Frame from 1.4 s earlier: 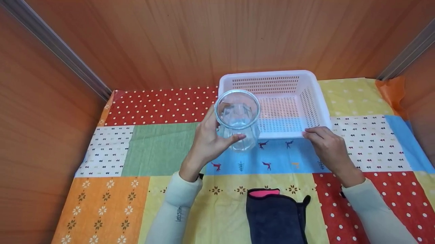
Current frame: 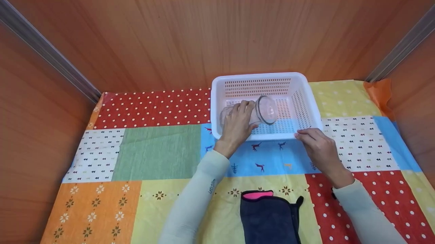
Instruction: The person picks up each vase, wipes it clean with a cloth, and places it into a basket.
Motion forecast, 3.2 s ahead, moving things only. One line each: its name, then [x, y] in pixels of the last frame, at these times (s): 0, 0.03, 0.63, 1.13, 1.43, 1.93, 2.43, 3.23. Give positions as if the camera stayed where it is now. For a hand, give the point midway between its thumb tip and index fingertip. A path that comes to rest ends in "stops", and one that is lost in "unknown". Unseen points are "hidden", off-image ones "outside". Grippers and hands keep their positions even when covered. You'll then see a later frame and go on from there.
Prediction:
left hand: [253, 113] [253, 113] [260, 111] [260, 111] [262, 111] [261, 114] [263, 115] [259, 119]

